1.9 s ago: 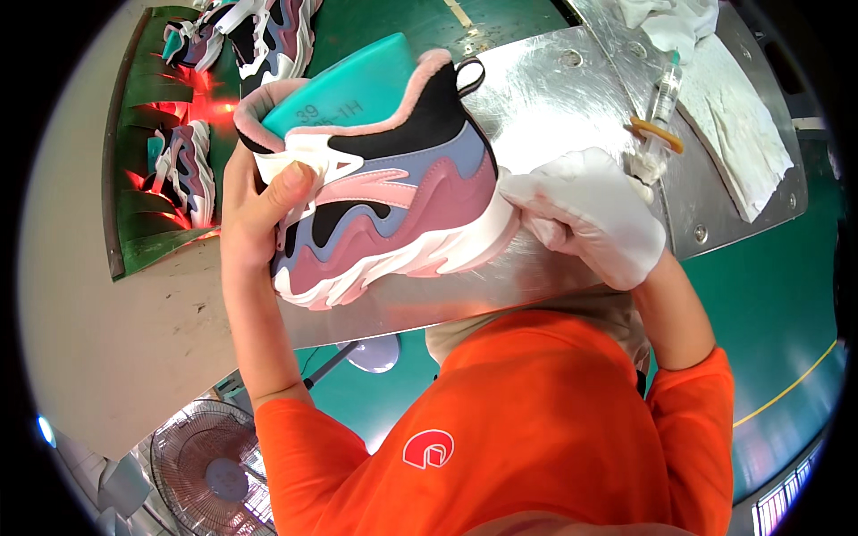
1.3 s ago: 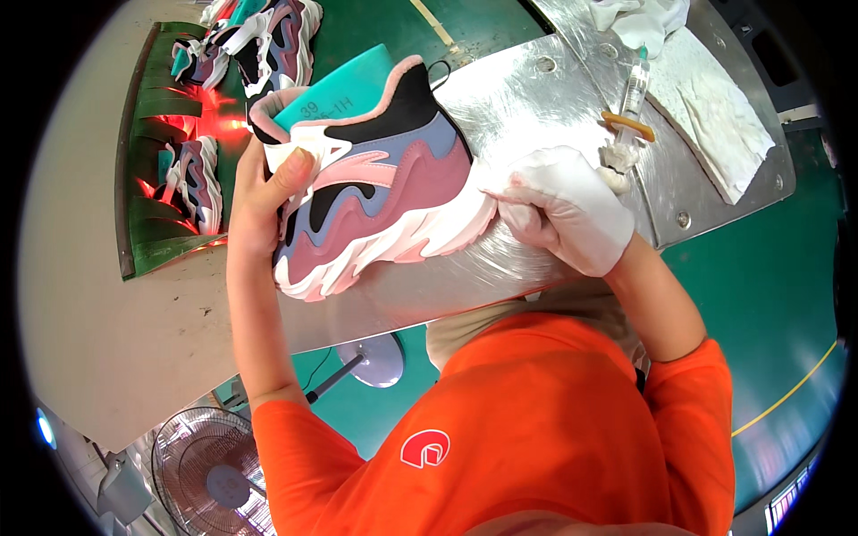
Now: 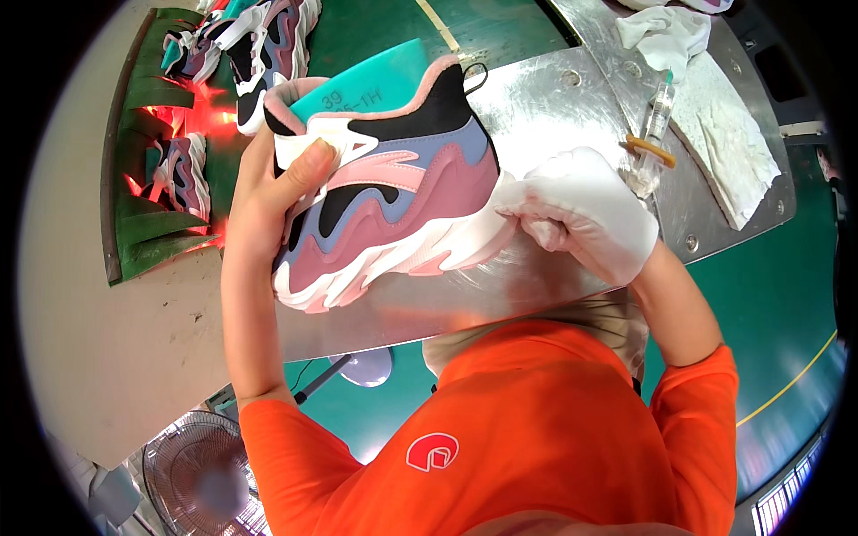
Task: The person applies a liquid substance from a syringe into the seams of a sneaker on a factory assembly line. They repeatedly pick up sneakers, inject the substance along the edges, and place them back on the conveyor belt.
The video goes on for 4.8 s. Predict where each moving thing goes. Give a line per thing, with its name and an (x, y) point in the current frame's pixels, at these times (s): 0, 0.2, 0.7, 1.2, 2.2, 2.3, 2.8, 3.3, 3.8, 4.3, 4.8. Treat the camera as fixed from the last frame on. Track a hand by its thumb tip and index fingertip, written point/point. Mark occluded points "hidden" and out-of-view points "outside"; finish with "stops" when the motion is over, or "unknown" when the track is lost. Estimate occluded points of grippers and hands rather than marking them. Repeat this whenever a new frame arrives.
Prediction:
pink, purple and black sneaker on a teal last: (385, 198) (388, 197) (391, 192) (393, 195) (394, 197) (387, 197) (389, 178) (394, 182) (379, 187) (315, 39) (315, 35)
left hand: (330, 140)/(323, 97) (331, 144)/(322, 96) (336, 138)/(326, 91) (347, 142)/(334, 91) (340, 151)/(332, 91) (332, 152)/(325, 94) (333, 142)/(327, 84) (345, 156)/(326, 92) (327, 183)/(279, 125) (291, 3)/(256, 9) (569, 40)/outside
right hand: (516, 197)/(532, 226) (514, 193)/(534, 225) (514, 202)/(554, 226) (518, 208)/(526, 229) (512, 209)/(526, 241) (479, 238)/(515, 263) (441, 220)/(492, 231) (510, 218)/(521, 212) (603, 197)/(664, 133) (570, 203)/(636, 106) (600, 237)/(719, 135)

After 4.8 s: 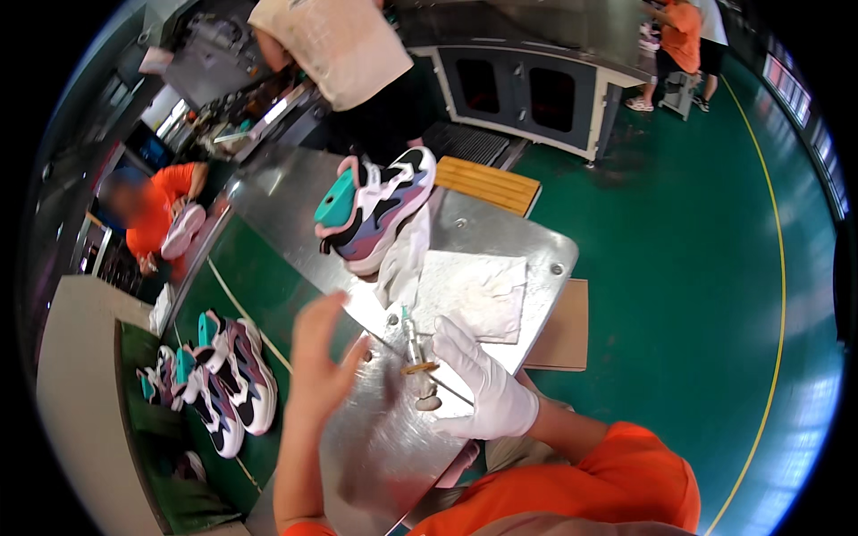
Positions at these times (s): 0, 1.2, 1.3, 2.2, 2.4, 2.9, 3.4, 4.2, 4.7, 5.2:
pink, purple and black sneaker on a teal last: (381, 212) (392, 207) (378, 212) (373, 479) (368, 481) (365, 483) (365, 482) (370, 482) (365, 481) (361, 479)
left hand: (363, 341)/(345, 298) (395, 194)/(353, 169) (376, 208)/(336, 179) (379, 535)/outside outside outside/(371, 535) (375, 532)/outside outside/(379, 535) (371, 532)/(377, 532) (367, 530)/(371, 530)
right hand: (438, 427)/(432, 340) (434, 404)/(430, 361) (438, 402)/(435, 360) (440, 391)/(426, 369) (373, 417)/(374, 410) (357, 437)/(353, 432) (354, 444)/(353, 438) (380, 427)/(370, 421) (367, 427)/(358, 423) (369, 411)/(373, 408)

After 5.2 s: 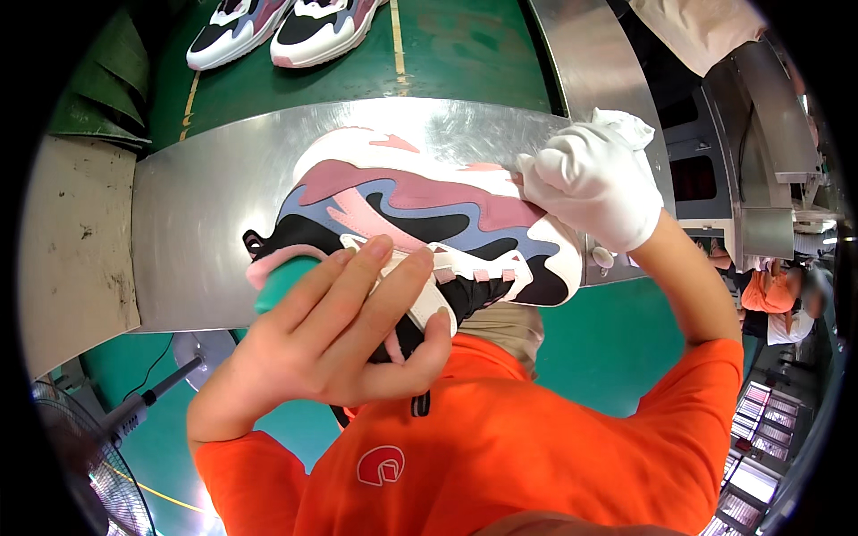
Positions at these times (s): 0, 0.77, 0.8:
right hand: (541, 177)/(563, 184) (521, 191)/(542, 176) (526, 186)/(550, 177)

